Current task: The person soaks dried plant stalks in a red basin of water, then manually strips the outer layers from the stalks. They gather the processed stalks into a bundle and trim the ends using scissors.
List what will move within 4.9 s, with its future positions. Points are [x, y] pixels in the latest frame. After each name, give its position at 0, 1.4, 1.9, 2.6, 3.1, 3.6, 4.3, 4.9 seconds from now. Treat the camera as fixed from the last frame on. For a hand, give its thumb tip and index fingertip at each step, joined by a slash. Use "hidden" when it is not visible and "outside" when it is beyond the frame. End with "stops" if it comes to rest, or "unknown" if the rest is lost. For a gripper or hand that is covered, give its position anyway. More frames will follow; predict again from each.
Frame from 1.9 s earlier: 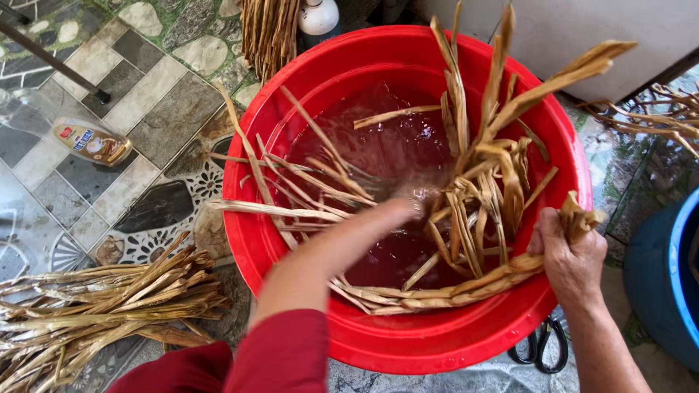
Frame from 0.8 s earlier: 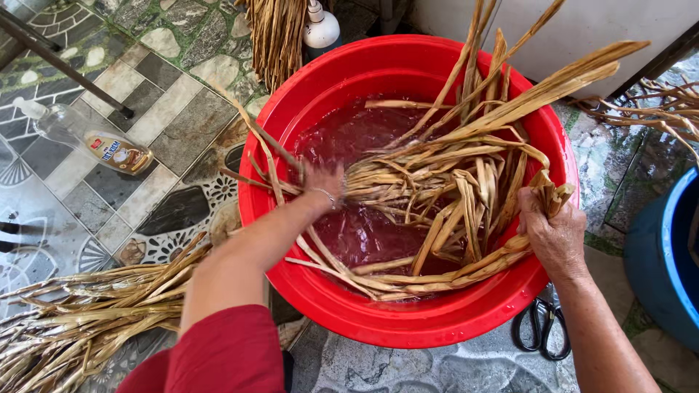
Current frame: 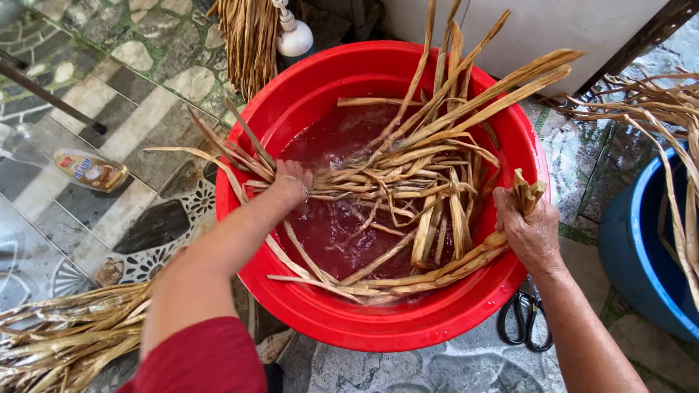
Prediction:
aligned bundle of tan dried stalks: [475, 260] [474, 254] [467, 261] [476, 261] [468, 254] [452, 264] [436, 250] [438, 249]
loose bunch of tan dried stalks: [382, 177] [415, 174] [393, 84] [271, 194] [235, 232] [268, 247] stops
left hand: [305, 214]/[302, 181] [358, 170]/[367, 178] [349, 40]/[340, 43] [209, 182]/[232, 127] [367, 191]/[359, 163] [374, 174]/[378, 163] [411, 203]/[407, 188] [414, 188]/[415, 193]
right hand: [500, 192]/[499, 205] [496, 189]/[497, 202] [506, 183]/[508, 199] [518, 183]/[519, 199] [521, 170]/[506, 177] [473, 189]/[467, 190] [456, 183]/[454, 169] [455, 187]/[451, 175]

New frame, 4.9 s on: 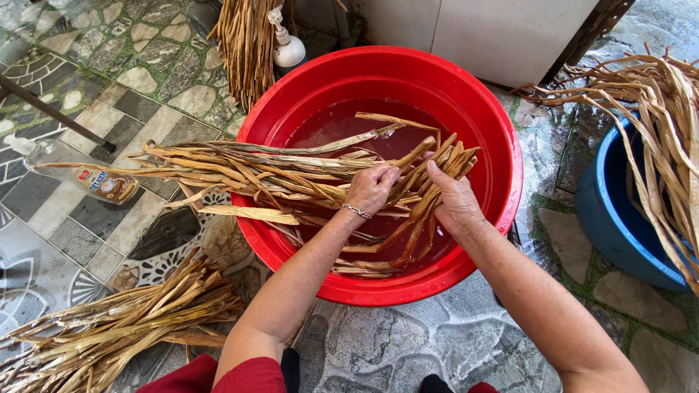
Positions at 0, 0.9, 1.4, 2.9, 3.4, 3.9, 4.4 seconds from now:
aligned bundle of tan dried stalks: [423, 218] [423, 257] [424, 243] [434, 225] [422, 247] [433, 242] [427, 229]
left hand: [397, 173]/[399, 179] [407, 246]/[396, 229] [384, 181]/[384, 174] [406, 225]/[395, 222] [386, 192]/[377, 189] [387, 181]/[393, 181] [404, 198]/[406, 200]
right hand: [430, 163]/[427, 155] [433, 200]/[438, 219] [440, 187]/[427, 189] [454, 171]/[458, 168] [443, 191]/[444, 199] [446, 191]/[449, 187] [430, 186]/[433, 176]

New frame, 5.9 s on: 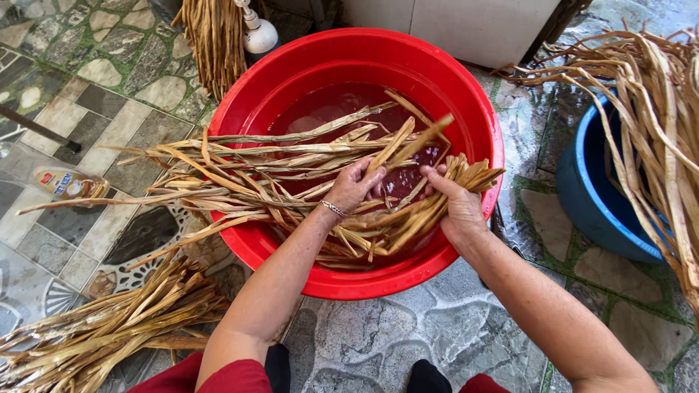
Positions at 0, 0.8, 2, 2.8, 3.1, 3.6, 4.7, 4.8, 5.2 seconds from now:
left hand: [382, 174]/[385, 168] [389, 202]/[384, 202] [381, 170]/[385, 168] [326, 203]/[312, 201] [336, 176]/[336, 176] [361, 182]/[366, 179] [388, 155]/[388, 149] [382, 145]/[381, 141] [396, 137]/[410, 132]
right hand: [431, 175]/[439, 169] [425, 189]/[426, 189] [427, 179]/[422, 174] [450, 171]/[455, 180] [440, 181]/[446, 188] [435, 182]/[438, 183] [434, 180]/[437, 171] [434, 181]/[437, 173] [432, 186]/[430, 167]

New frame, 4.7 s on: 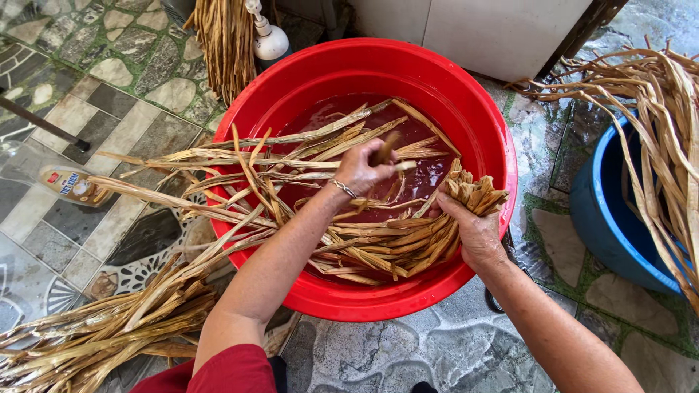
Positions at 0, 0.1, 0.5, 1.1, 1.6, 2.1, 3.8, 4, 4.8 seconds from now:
aligned bundle of tan dried stalks: [415, 240] [414, 244] [413, 241] [421, 237] [502, 188] [451, 196] hidden [541, 106] [486, 166]
loose bunch of tan dried stalks: [284, 162] [284, 162] [284, 162] [284, 162] [284, 162] [284, 162] [267, 157] [271, 162] [289, 154]
left hand: [395, 168]/[395, 161] [389, 157]/[388, 153] [404, 151]/[419, 147] [396, 211]/[393, 206] [339, 180]/[321, 176] [316, 240]/[340, 206] [327, 193]/[327, 193] [344, 168]/[341, 166] [334, 206]/[345, 197]
right hand: [442, 197]/[445, 188] [442, 198]/[445, 190] [440, 205]/[438, 185] [457, 195]/[459, 185] [601, 124]/[608, 118] [492, 143]/[524, 120] unknown

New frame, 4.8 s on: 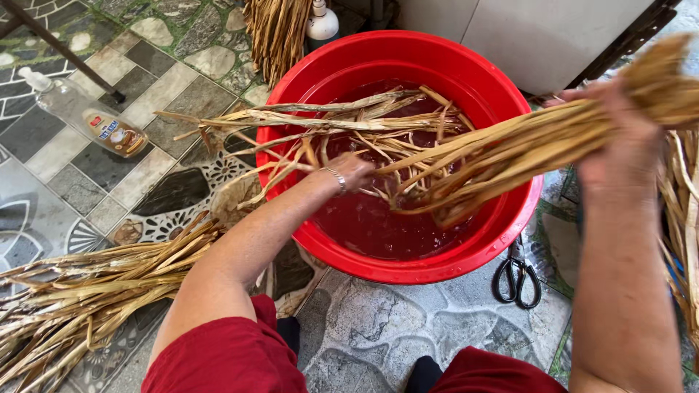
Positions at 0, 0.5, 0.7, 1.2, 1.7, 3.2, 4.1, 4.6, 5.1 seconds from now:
aligned bundle of tan dried stalks: [541, 142] [578, 151] [571, 188] [535, 171] [550, 169] [453, 181] [524, 184] [520, 177] [498, 174]
loose bunch of tan dried stalks: [328, 126] [326, 131] [339, 126] [342, 149] [354, 114] [349, 147] stops
left hand: [364, 180]/[374, 174] [346, 175]/[349, 173] [356, 137]/[361, 116] [360, 162]/[344, 142] [361, 147]/[368, 100] [371, 124]/[378, 106] [380, 167]/[386, 163] [401, 131]/[402, 127] [380, 124]/[418, 94]
right hand: [603, 86]/[602, 98] [695, 102]/[688, 127] outside [566, 100]/[574, 92] [587, 107]/[600, 95] [435, 149]/[435, 117] [527, 130]/[532, 115] [529, 122]/[541, 91] [483, 131]/[495, 95]

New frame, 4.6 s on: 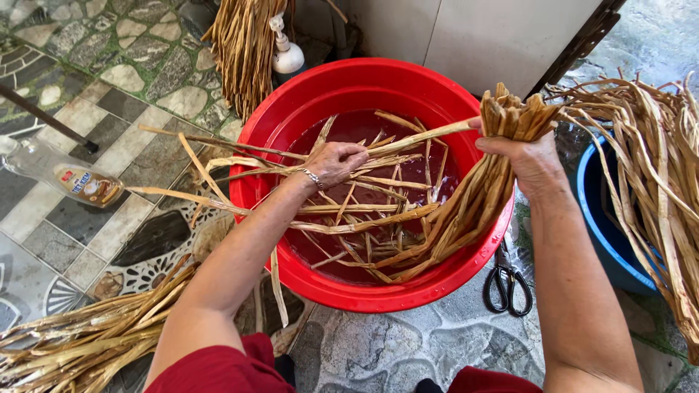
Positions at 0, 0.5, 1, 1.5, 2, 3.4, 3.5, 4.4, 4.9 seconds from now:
aligned bundle of tan dried stalks: [478, 196] [457, 196] [448, 207] [491, 207] [507, 205] [497, 204] [499, 201] [432, 186] [437, 199]
left hand: [365, 159]/[366, 154] [340, 157]/[371, 127] [377, 177]/[380, 178] [362, 185]/[365, 186] [390, 205]/[392, 203] [373, 172]/[371, 163] [377, 159]/[372, 154] [422, 162]/[429, 156] [435, 156]/[448, 168]
right hand: [479, 144]/[486, 114] [438, 157]/[444, 121] [421, 172]/[419, 141] [491, 152]/[492, 137] [517, 166]/[515, 152] [504, 167]/[500, 156] [502, 162]/[499, 149] [454, 137]/[459, 115] [452, 165]/[436, 119]

